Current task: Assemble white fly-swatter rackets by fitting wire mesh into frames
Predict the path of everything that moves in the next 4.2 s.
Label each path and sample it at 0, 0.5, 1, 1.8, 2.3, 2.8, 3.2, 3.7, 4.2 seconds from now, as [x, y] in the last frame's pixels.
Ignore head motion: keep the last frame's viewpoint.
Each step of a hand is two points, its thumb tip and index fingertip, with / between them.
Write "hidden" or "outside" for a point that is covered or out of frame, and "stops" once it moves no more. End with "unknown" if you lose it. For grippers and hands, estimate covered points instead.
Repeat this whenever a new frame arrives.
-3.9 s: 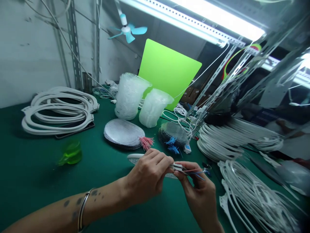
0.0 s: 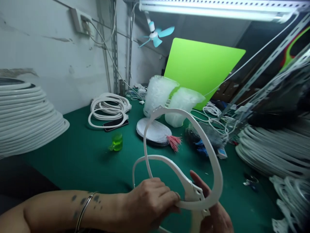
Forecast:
white plastic racket frame: [182, 159] [158, 134] [141, 175] [134, 182] [138, 170] stops
white plastic racket frame: [166, 195] [184, 207] [202, 218] [182, 199] [181, 189] stops
left hand: [178, 209]/[180, 206] [137, 110]/[147, 121] [161, 147]/[163, 147] [163, 216]/[171, 191] [215, 136]/[208, 134] unknown

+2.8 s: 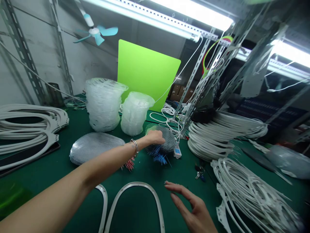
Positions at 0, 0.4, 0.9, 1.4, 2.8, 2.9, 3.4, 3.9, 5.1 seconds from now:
wire mesh with blue lead: hidden [164, 137] [161, 134] [165, 131] [164, 120] [161, 127] [155, 221] outside outside
right hand: [173, 193]/[167, 185] [175, 146]/[172, 148] [166, 139]/[166, 140] [167, 125]/[166, 127] [169, 126]/[167, 127] [170, 134]/[167, 134] outside/[165, 223] outside outside

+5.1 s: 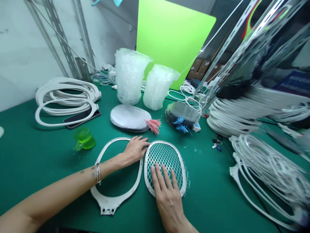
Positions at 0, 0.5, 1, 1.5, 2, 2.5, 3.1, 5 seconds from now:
left hand: [148, 148]/[151, 144] [147, 148]/[151, 145] [154, 159]/[159, 153] [153, 159]/[158, 152] outside [176, 226]/[172, 221] [170, 226]/[171, 222] unknown
right hand: [162, 184]/[151, 168] [163, 186]/[150, 166] [159, 189]/[152, 166] [168, 179]/[162, 163] [162, 188]/[156, 166] unknown

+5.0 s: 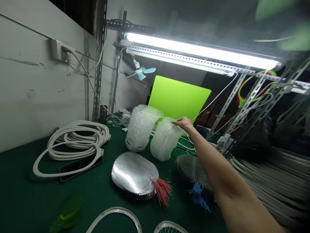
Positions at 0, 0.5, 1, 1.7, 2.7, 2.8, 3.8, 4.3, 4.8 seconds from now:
clear ribbed plastic spacer: [174, 124] [187, 141] outside outside outside outside outside outside outside
right hand: [174, 122]/[176, 122] [189, 156]/[190, 156] unknown

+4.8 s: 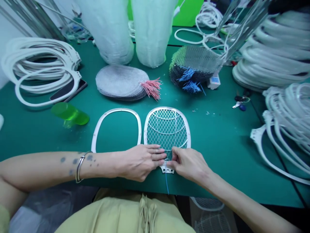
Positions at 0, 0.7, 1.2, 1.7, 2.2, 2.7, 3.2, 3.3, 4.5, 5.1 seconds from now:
white plastic racket frame: [117, 137] [117, 137] [117, 137] [117, 137] [117, 137] [136, 147] [124, 151] stops
white plastic racket frame: [167, 136] [174, 152] [187, 185] stops
wire mesh with blue lead: [167, 134] [178, 151] [194, 176] stops
clear ribbed plastic spacer: [167, 133] [177, 149] [194, 176] stops
wire mesh with blue lead: hidden hidden hidden [207, 44] [214, 17] [170, 133] [142, 142] [142, 141] [148, 142] [147, 143]
left hand: [152, 172]/[167, 163] [159, 164]/[165, 133] [185, 130]/[185, 106] [207, 33]/[194, 42] [171, 92]/[166, 100] [136, 180]/[133, 141] [94, 139]/[98, 130] [96, 138]/[100, 132] [121, 141]/[123, 129] [121, 141]/[123, 129]

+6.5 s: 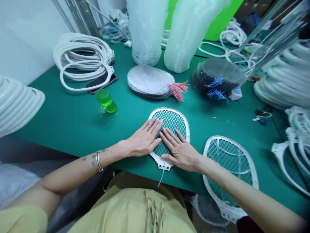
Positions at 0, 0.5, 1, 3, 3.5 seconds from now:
wire mesh with blue lead: [169, 134] [167, 135] [167, 135] [161, 125] [161, 125]
clear ribbed plastic spacer: hidden hidden hidden outside [183, 136]
left hand: [161, 144]/[164, 125] [165, 183]/[170, 180] [164, 181]/[162, 184] [162, 139]/[160, 132] [154, 102]/[156, 104]
right hand: [161, 157]/[159, 134] [163, 161]/[159, 134] [163, 163]/[159, 134] outside [176, 155]/[168, 154]

